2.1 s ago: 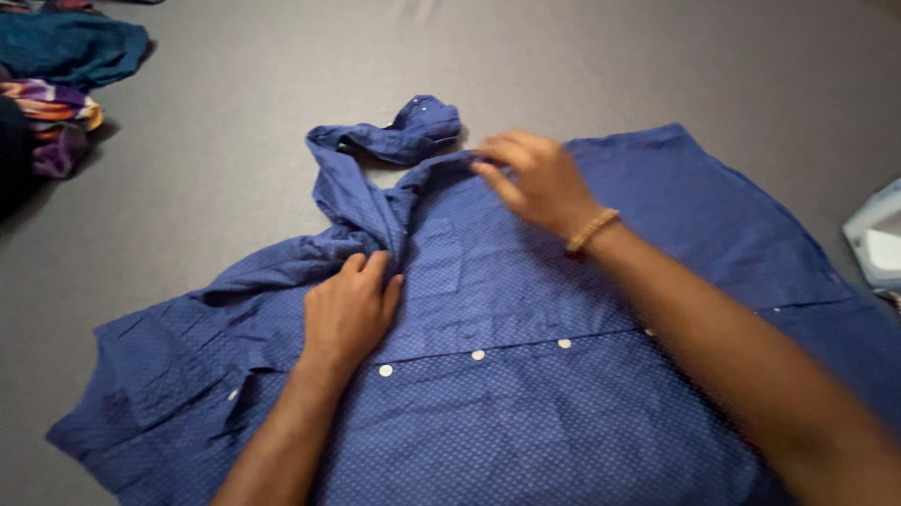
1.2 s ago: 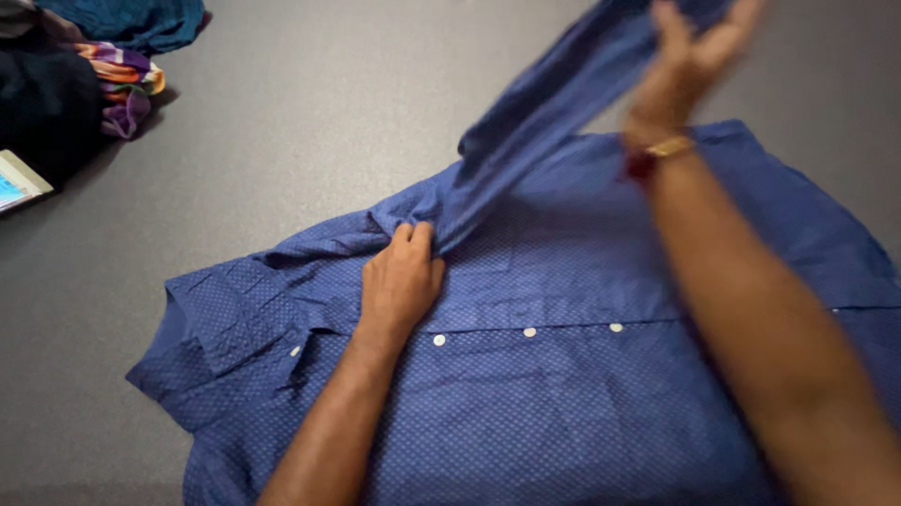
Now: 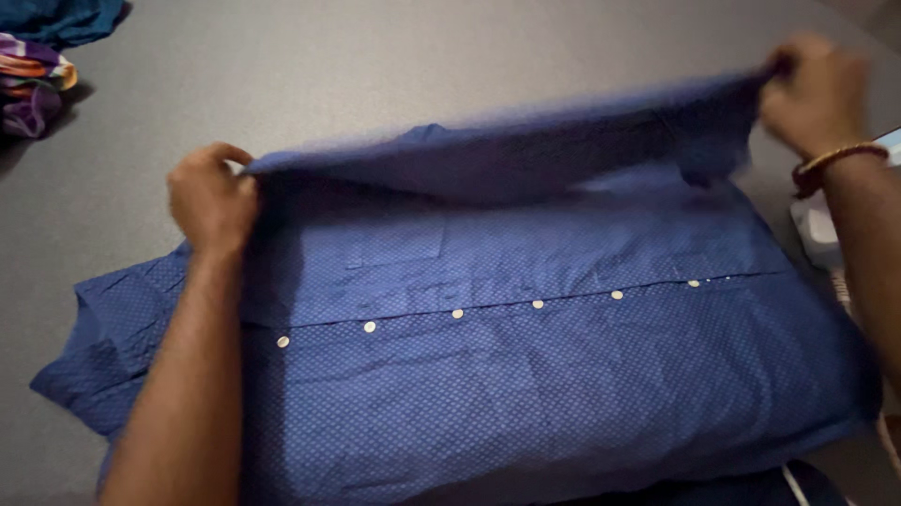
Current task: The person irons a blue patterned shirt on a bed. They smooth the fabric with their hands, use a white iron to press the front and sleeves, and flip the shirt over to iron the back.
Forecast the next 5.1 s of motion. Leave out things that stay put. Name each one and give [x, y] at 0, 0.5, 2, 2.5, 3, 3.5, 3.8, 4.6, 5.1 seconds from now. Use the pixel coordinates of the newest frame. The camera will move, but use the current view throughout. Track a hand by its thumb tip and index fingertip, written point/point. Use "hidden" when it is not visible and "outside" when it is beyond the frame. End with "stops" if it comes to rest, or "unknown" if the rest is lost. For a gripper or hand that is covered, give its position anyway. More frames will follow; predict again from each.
blue patterned shirt: [465, 309] [468, 303] [477, 292] [480, 290] [475, 293] [467, 292] [470, 294] [469, 297] [466, 310]
left hand: [248, 177]/[250, 162] [262, 214]/[256, 199] [404, 155]/[399, 154] [425, 149]/[416, 135] [511, 232]/[487, 183] [427, 206]/[381, 170] [460, 217]/[451, 174] [364, 221]/[352, 187] [309, 240]/[296, 208]
right hand: [776, 96]/[767, 82] [765, 276]/[758, 251] [708, 226]/[716, 222] [718, 229]/[720, 228] [722, 179]/[703, 156] [710, 192]/[719, 189] [540, 205]/[549, 172] [581, 224]/[590, 181] [647, 236]/[665, 194]

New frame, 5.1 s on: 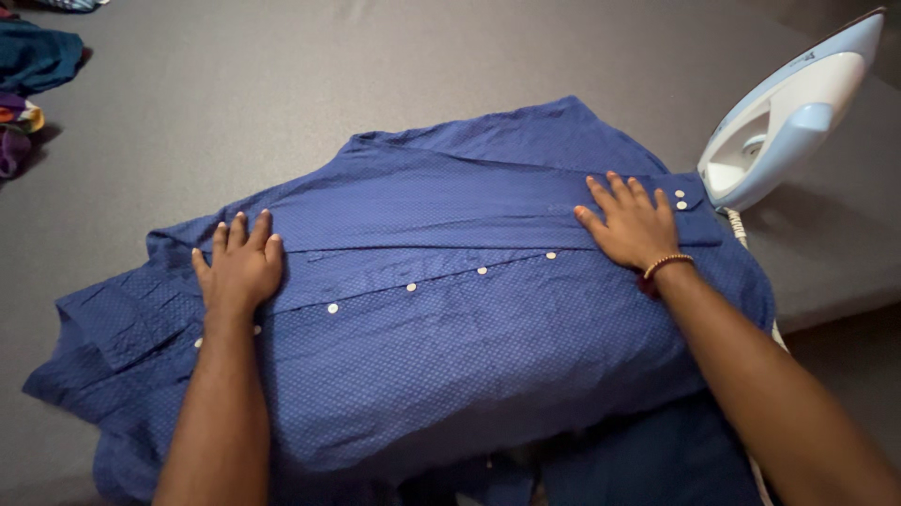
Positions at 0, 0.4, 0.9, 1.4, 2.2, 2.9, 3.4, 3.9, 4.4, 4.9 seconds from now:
white and light blue iron: [781, 119] [781, 119] [781, 119] [780, 97] [400, 190] [398, 203] [401, 198] [396, 221] [409, 201] [436, 201]
left hand: [275, 238]/[261, 211] [276, 240]/[264, 211] [268, 231]/[266, 224] [268, 231]/[264, 223] [249, 236]/[243, 234] [260, 236]/[251, 240] [256, 240]/[247, 243] stops
right hand: [577, 212]/[592, 176] [587, 204]/[596, 180] [704, 164]/[793, 146] [755, 142]/[826, 123] [372, 172]/[382, 143] [343, 188]/[387, 170] [335, 175]/[381, 159] [343, 220]/[388, 194] [348, 185]/[398, 166] [378, 182]/[430, 165]

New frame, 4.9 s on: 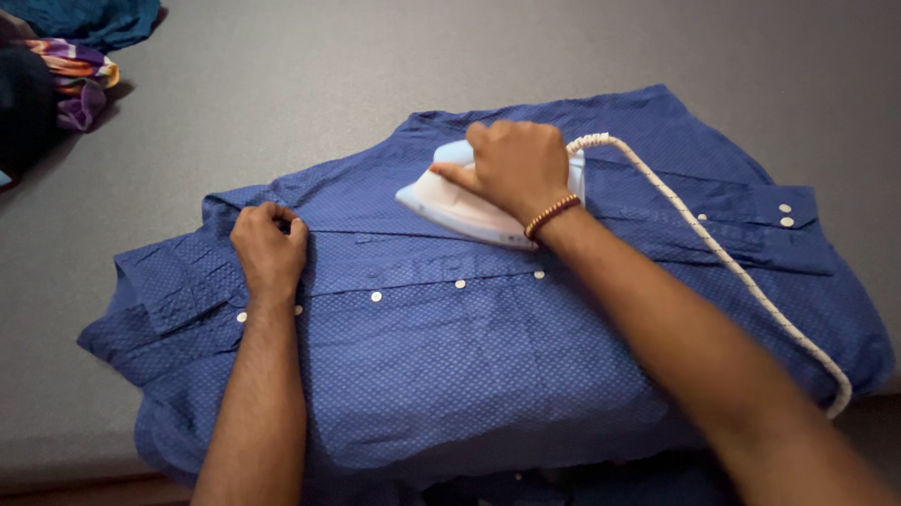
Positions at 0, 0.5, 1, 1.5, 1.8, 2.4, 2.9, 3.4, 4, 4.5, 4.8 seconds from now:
white and light blue iron: [491, 197] [497, 211] [497, 199] [499, 216] [521, 179] [524, 187] [519, 199] [541, 177] [541, 172] [575, 164] [580, 163]
left hand: [295, 219]/[288, 220] [293, 218]/[288, 218] [351, 209]/[339, 186] [364, 222]/[361, 190] [362, 221]/[359, 189] [364, 222]/[360, 190] [364, 221]/[360, 189] [366, 221]/[360, 189] [364, 220]/[359, 188] [363, 220]/[355, 188] [360, 220]/[348, 187]
right hand: [431, 171]/[488, 156] [438, 193]/[494, 176] [433, 169]/[490, 157] [446, 198]/[501, 178] [455, 142]/[510, 136] [465, 158]/[522, 143] [462, 178]/[521, 164] [480, 142]/[541, 141] [485, 140]/[543, 132] [539, 146]/[586, 125] [542, 146]/[589, 120]

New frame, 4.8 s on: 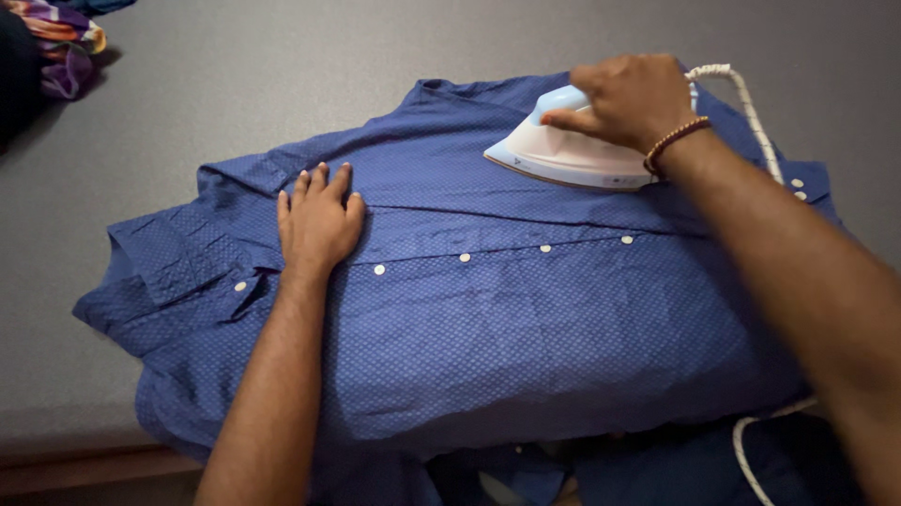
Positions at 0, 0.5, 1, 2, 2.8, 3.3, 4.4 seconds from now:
white and light blue iron: [583, 141] [653, 133] [687, 141] [601, 165] [660, 208] [691, 198] [679, 205]
left hand: [356, 197]/[343, 163] [338, 190]/[313, 163] [338, 190]/[311, 164] [338, 193]/[310, 167] [337, 193]/[310, 167] [338, 194]/[311, 169] [530, 231]/[539, 210]
right hand: [544, 123]/[592, 97] [629, 114]/[677, 97] [669, 123]/[724, 112] [566, 141]/[602, 104] [616, 178]/[654, 160] [648, 146]/[706, 150] [644, 194]/[686, 163]

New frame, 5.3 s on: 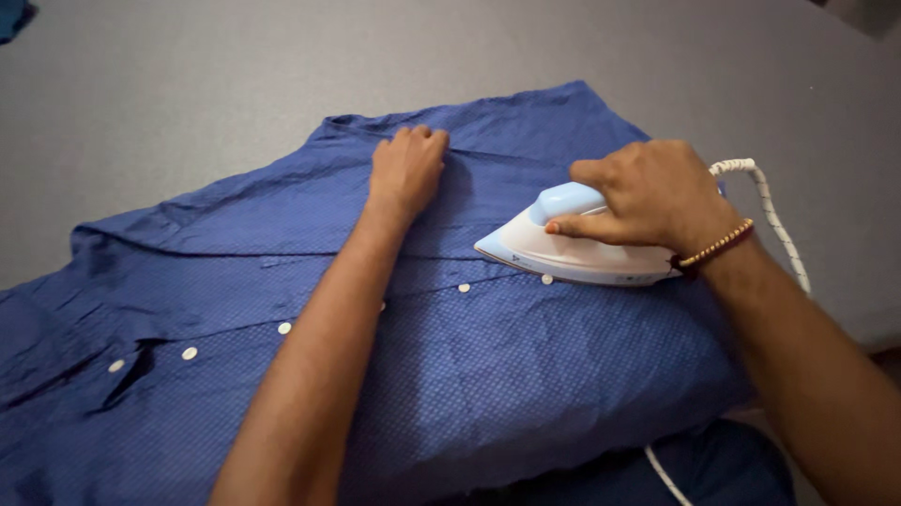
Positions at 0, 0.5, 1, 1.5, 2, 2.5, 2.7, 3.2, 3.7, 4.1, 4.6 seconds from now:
white and light blue iron: [588, 239] [585, 240] [589, 238] [594, 236] [461, 179] [444, 202] [449, 218] [448, 186] [440, 188] [435, 199] [433, 184]
left hand: [444, 161]/[439, 147] [448, 151]/[436, 142] [478, 194]/[467, 167] [365, 237]/[348, 193] [277, 249]/[256, 212] [274, 245]/[254, 210] [274, 245]/[255, 210] [274, 245]/[255, 210] [280, 246]/[266, 241] [289, 255]/[271, 248] [285, 252]/[272, 243]
right hand: [550, 232]/[595, 197] [547, 238]/[600, 207] [548, 238]/[599, 201] [567, 229]/[576, 177] [441, 155]/[445, 117] [391, 208]/[415, 168] [419, 231]/[422, 193] [411, 178]/[417, 135] [405, 182]/[408, 134] [407, 197]/[407, 154] [386, 169]/[407, 136]

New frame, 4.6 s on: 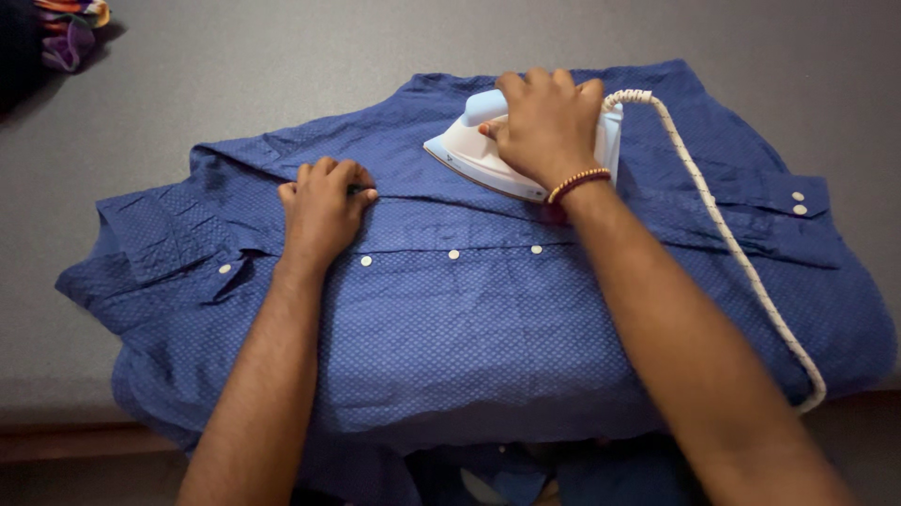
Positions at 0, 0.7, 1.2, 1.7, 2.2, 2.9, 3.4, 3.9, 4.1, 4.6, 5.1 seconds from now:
white and light blue iron: [524, 148] [525, 146] [512, 162] [516, 145] [496, 158] [485, 156] [474, 151] [448, 164] [455, 154] [425, 163] [411, 162]
left hand: [375, 196]/[365, 185] [372, 190]/[366, 187] [345, 179]/[330, 158] [343, 180]/[329, 158] [336, 178]/[320, 153] [327, 175]/[308, 143] [310, 179]/[308, 141] [294, 167]/[291, 133] [292, 162]/[287, 130] [289, 148]/[285, 130] [280, 137]/[274, 124]
right hand: [482, 128]/[507, 98] [485, 124]/[509, 92] [486, 157]/[491, 110] [466, 116]/[495, 87] [460, 149]/[470, 107] [439, 136]/[463, 100] [419, 129]/[453, 98] [382, 148]/[426, 115] [384, 129]/[428, 103] [351, 147]/[394, 113] [332, 149]/[376, 115]

